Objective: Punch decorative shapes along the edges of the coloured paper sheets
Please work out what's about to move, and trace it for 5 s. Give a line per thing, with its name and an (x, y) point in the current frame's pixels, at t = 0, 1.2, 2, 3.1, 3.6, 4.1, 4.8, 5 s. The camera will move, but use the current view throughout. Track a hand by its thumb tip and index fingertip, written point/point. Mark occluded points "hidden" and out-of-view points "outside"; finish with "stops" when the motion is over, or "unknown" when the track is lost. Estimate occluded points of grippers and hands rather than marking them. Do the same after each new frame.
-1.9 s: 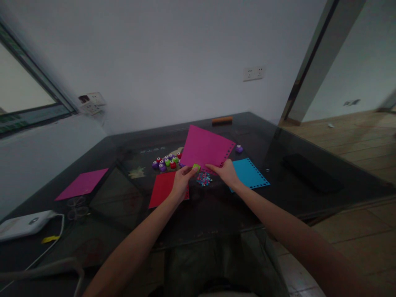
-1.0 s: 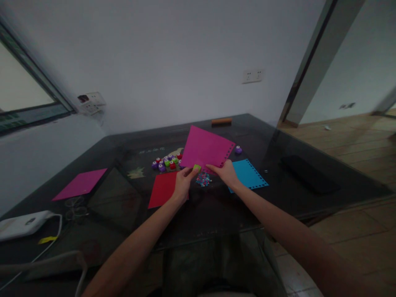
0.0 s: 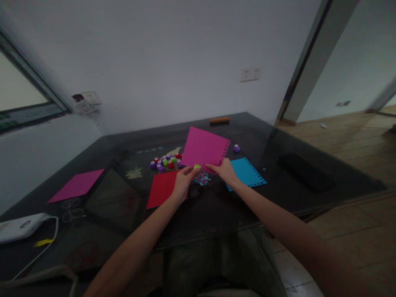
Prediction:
magenta paper sheet with punched edges: (205, 148) (207, 146) (208, 146) (214, 141) (238, 127) (248, 137) (262, 130) (261, 129)
small green craft punch: (197, 167) (199, 172) (199, 175) (195, 169) (196, 170) (204, 173) (228, 149) (229, 148)
left hand: (199, 169)/(199, 168) (202, 178)/(202, 169) (202, 179)/(203, 170) (200, 174)/(199, 169) (201, 174)/(200, 172) (205, 178)/(205, 170) (228, 153)/(228, 148) (229, 151)/(229, 147)
right hand: (205, 165)/(207, 161) (209, 161)/(209, 158) (209, 160)/(210, 157) (215, 153)/(215, 152) (237, 143)/(238, 139) (249, 149)/(250, 148) (261, 143)/(260, 141) (261, 142)/(261, 141)

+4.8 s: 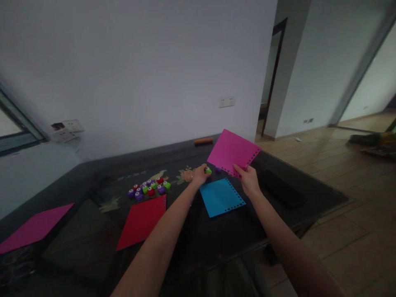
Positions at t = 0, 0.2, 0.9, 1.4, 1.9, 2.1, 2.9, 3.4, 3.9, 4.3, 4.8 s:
magenta paper sheet with punched edges: (233, 153) (233, 152) (226, 156) (208, 179) (215, 183) (220, 182) (221, 193) stops
left hand: (210, 174)/(209, 169) (210, 172)/(210, 168) (204, 169)/(205, 166) (195, 190)/(194, 191) (198, 194)/(195, 185) (194, 193)/(194, 184) (209, 211)/(212, 200) stops
right hand: (233, 165)/(234, 163) (234, 164)/(234, 163) (229, 168)/(229, 167) (217, 185)/(216, 183) (224, 177)/(225, 174) (229, 178)/(229, 174) (229, 186)/(228, 181) stops

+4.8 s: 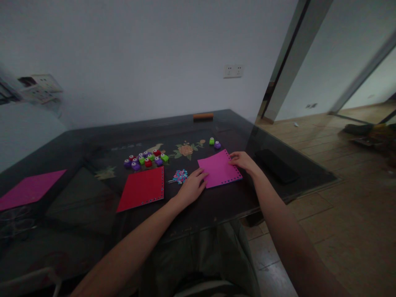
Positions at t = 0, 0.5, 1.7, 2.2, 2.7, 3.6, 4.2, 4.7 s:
left hand: (206, 182)/(209, 174) (206, 182)/(209, 174) (207, 182)/(209, 174) (207, 182)/(209, 174) (208, 184)/(210, 174) (208, 184)/(210, 174) (193, 169)/(197, 164) (129, 170)/(134, 168)
right hand: (229, 163)/(228, 159) (229, 163)/(227, 159) (230, 159)/(230, 155) (228, 162)/(227, 157) (228, 162)/(227, 157) (229, 158)/(229, 158) (231, 156)/(230, 155) (198, 146)/(195, 146)

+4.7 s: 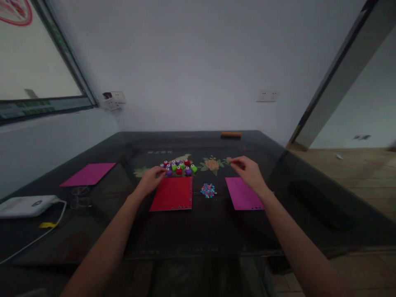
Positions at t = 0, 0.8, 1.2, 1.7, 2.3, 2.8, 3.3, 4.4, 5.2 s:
red paper sheet: (173, 194) (173, 194) (174, 193) (173, 193) (173, 190) (173, 184) (186, 166) (185, 166) (165, 153)
left hand: (166, 174)/(168, 173) (171, 188)/(170, 178) (171, 188)/(171, 178) (170, 185)/(170, 177) (167, 178)/(166, 177) (165, 169)/(162, 169) (179, 175)/(180, 173) (182, 182)/(179, 188) (172, 169)/(173, 173)
right hand: (232, 164)/(229, 163) (186, 186)/(188, 176) (187, 185)/(187, 176) (190, 178)/(189, 177) (188, 175)/(187, 176) (187, 178)/(187, 178) (199, 166)/(199, 168) (199, 164)/(199, 165) (198, 166)/(197, 171)

